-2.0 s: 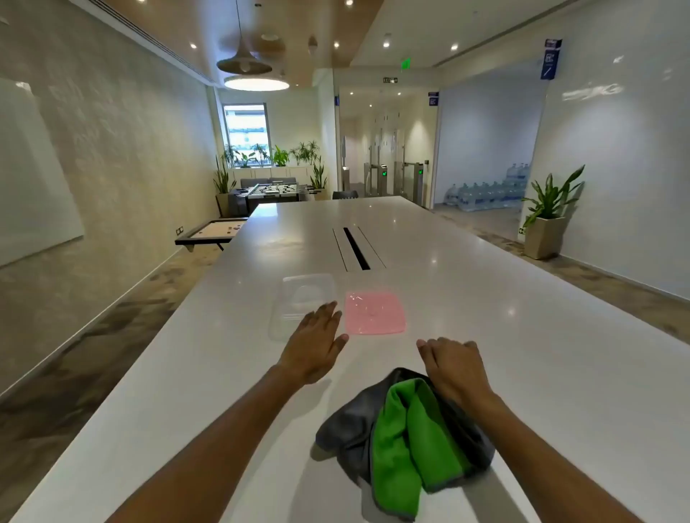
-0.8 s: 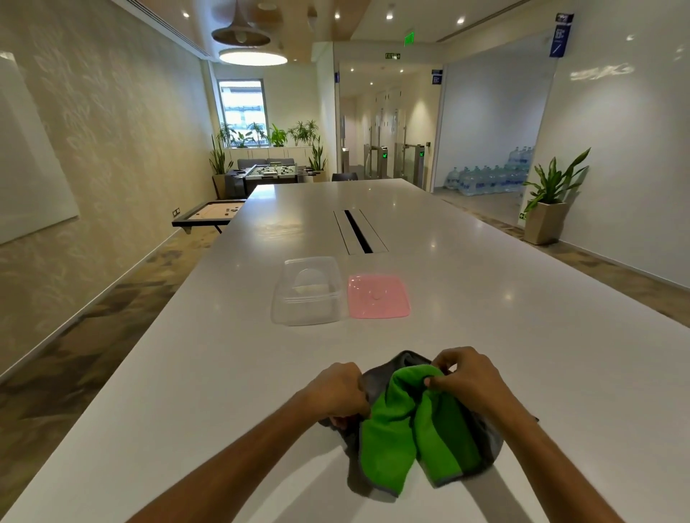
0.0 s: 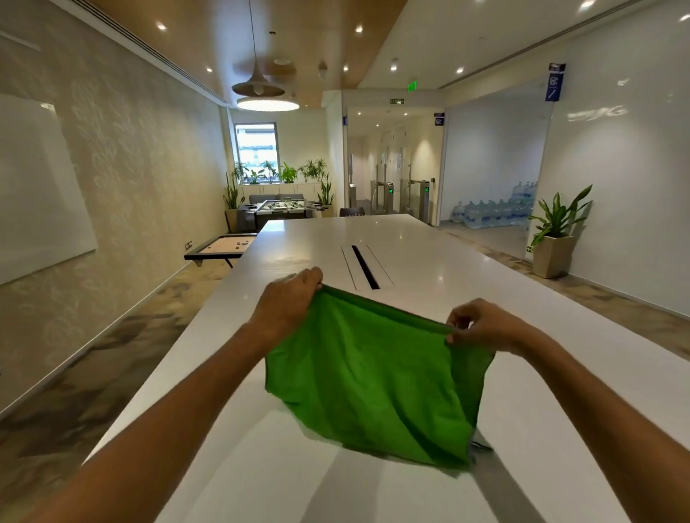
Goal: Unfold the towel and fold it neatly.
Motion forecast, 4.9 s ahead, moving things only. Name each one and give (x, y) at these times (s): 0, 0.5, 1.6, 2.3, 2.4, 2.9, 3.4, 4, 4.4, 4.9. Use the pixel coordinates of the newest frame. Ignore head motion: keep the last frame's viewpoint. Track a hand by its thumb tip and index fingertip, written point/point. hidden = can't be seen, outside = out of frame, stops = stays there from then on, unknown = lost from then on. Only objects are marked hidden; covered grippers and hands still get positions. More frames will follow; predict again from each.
green and grey towel: (377, 375) (375, 317) (384, 444) (368, 443) (367, 443) (373, 445) (375, 446) (376, 462) (374, 458) (380, 457)
left hand: (314, 286)/(313, 287) (287, 269)/(291, 265) (345, 383)/(334, 365) (317, 385)/(303, 368) (314, 385)/(302, 369) (299, 381)/(299, 378) (279, 386)/(279, 383) (270, 433)/(271, 428) (316, 407)/(323, 408) (326, 414)/(322, 390)
right hand: (447, 340)/(451, 337) (466, 295)/(460, 286) (365, 414)/(369, 390) (392, 378)/(399, 365) (401, 377)/(402, 367) (427, 379)/(417, 368) (445, 376)/(439, 373) (454, 415)/(449, 412) (383, 421)/(376, 399) (345, 415)/(356, 389)

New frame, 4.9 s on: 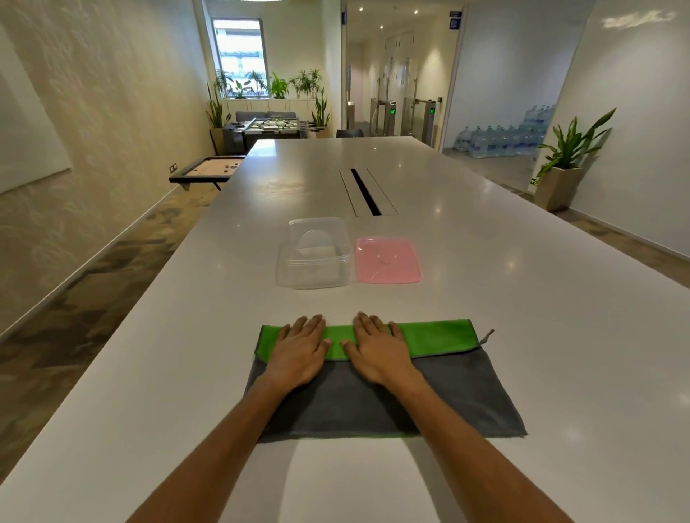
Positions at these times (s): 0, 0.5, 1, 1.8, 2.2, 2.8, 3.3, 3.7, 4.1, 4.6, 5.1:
green and grey towel: (379, 377) (373, 378) (383, 378) (375, 378) (375, 381) (373, 375) (370, 362) (370, 355) stops
left hand: (326, 338)/(322, 315) (308, 333)/(291, 312) (308, 333)/(288, 313) (337, 418)/(337, 379) (333, 435)/(335, 425) (272, 420)/(283, 413) (270, 359)/(268, 360) (265, 342)/(269, 344) (281, 333)/(281, 326) (350, 350)/(345, 327) (330, 349)/(314, 320)
right hand: (345, 339)/(356, 315) (413, 331)/(436, 310) (451, 328)/(476, 314) (401, 416)/(407, 369) (361, 443)/(361, 399) (480, 425)/(470, 413) (478, 357)/(479, 361) (471, 338)/(473, 343) (452, 335)/(461, 318) (345, 366)/(354, 330) (397, 352)/(413, 320)

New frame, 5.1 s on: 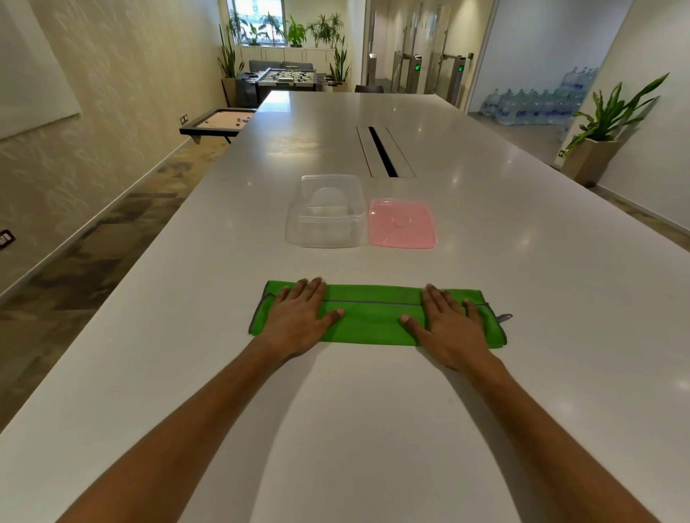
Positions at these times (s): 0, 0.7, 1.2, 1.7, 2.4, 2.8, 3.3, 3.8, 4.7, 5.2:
green and grey towel: (376, 314) (383, 314) (379, 314) (374, 313) (341, 313) (337, 311) (337, 312) (333, 312) (356, 312) (373, 312)
left hand: (338, 308)/(322, 278) (317, 303)/(295, 275) (342, 305)/(324, 274) (387, 317)/(371, 284) (387, 322)/(369, 283) (377, 322)/(350, 279) (318, 295)/(302, 274) (291, 289)/(257, 276) (333, 271)/(324, 258) (375, 271)/(371, 270)
right hand: (406, 314)/(425, 285) (446, 310)/(471, 289) (463, 305)/(488, 316) (469, 308)/(473, 293) (380, 281)/(378, 255) (378, 271)/(380, 261) (363, 302)/(367, 283) (361, 304)/(369, 280) (356, 310)/(374, 274) (355, 326)/(376, 267)

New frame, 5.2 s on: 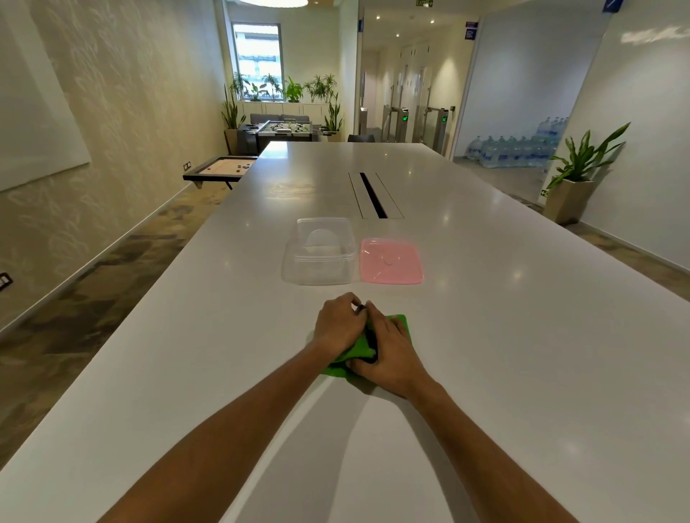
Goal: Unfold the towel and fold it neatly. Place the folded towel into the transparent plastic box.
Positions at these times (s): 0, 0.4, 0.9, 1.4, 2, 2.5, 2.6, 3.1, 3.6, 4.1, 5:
green and grey towel: (364, 345) (364, 347) (362, 345) (362, 345) (358, 349) (366, 379) (373, 372) (372, 383) (374, 388) (366, 393) (370, 395)
left hand: (365, 306)/(361, 305) (361, 318)/(367, 322) (364, 333)/(371, 319) (313, 340)/(331, 322) (312, 356)/(335, 335) (326, 375)/(344, 372) (326, 363)/(344, 367) (338, 348)/(339, 355) (342, 362)/(337, 325) (368, 388)/(366, 351) (309, 264)/(294, 257)
right hand: (347, 358)/(366, 302) (368, 334)/(369, 304) (365, 343)/(364, 312) (407, 358)/(379, 324) (397, 369)/(360, 354) (405, 395)/(374, 383) (411, 383)/(384, 371) (409, 364)/(389, 359) (401, 344)/(412, 327) (372, 372)/(369, 349) (365, 302)/(373, 283)

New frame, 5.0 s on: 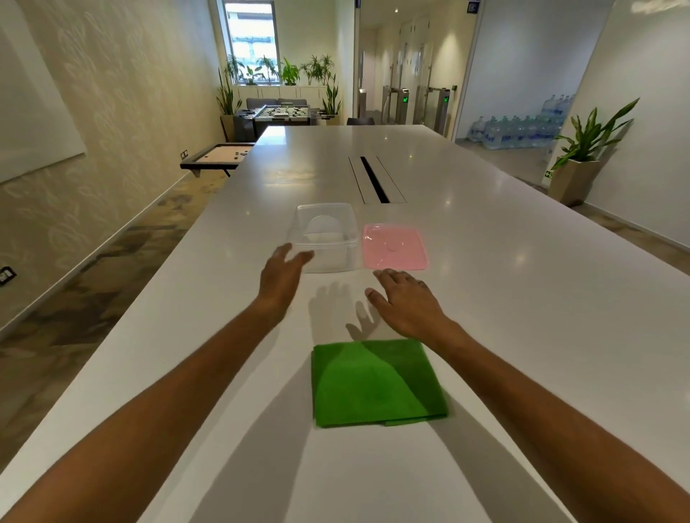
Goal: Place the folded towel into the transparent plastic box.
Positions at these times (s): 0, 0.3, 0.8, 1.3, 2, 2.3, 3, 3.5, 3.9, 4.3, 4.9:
transparent plastic box: (326, 237) (326, 237) (324, 232) (324, 234) (321, 229) (325, 232) (351, 267) (360, 279) (358, 281) (358, 290) (358, 290)
left hand: (311, 251)/(295, 244) (287, 229)/(286, 233) (284, 227)/(289, 232) (290, 235)/(285, 236) (291, 228)/(278, 234) (281, 218)/(279, 223) (291, 228)/(308, 237) (303, 236)/(320, 249) (301, 239)/(319, 252) (295, 239)/(312, 252) (239, 281)/(269, 297)
right hand: (369, 289)/(376, 269) (366, 256)/(373, 242) (356, 208)/(361, 213) (347, 195)/(350, 203) (354, 191)/(348, 197) (371, 189)/(362, 196) (405, 246)/(413, 242) (412, 272)/(422, 267) (412, 277)/(421, 272) (420, 276)/(435, 273) (417, 322)/(437, 328)

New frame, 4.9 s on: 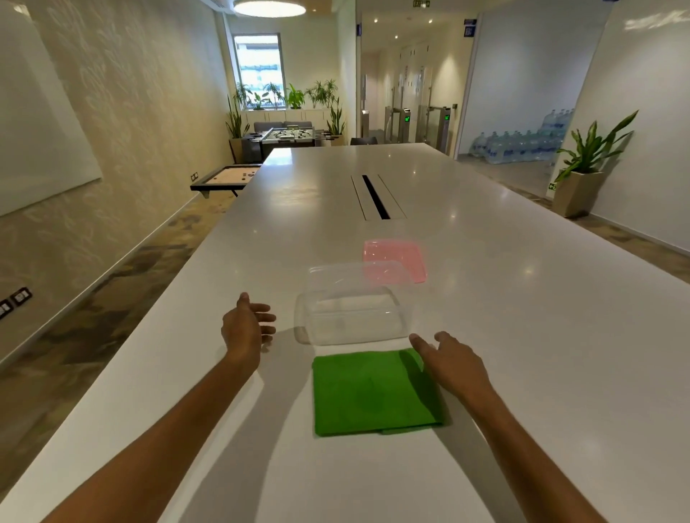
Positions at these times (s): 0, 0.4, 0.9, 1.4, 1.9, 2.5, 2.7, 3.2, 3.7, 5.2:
green and grey towel: (375, 391) (372, 392) (374, 393) (375, 297) (366, 274) (360, 294) (359, 295) (360, 293) (361, 308) (362, 309)
left hand: (242, 297)/(271, 312) (321, 372)/(308, 394) (335, 392)/(325, 368) (332, 295)/(320, 275) (329, 270)/(327, 261) (327, 278)/(316, 266) (333, 283)/(337, 279) (345, 278)/(348, 278) (331, 285)/(332, 275) (355, 235)/(357, 240)
right hand: (414, 334)/(434, 340) (394, 368)/(423, 374) (402, 378)/(401, 367) (407, 282)/(406, 275) (391, 259)/(393, 253) (380, 278)/(375, 280) (381, 279)/(375, 284) (374, 282)/(372, 279) (377, 285)/(380, 277) (396, 244)/(391, 244)

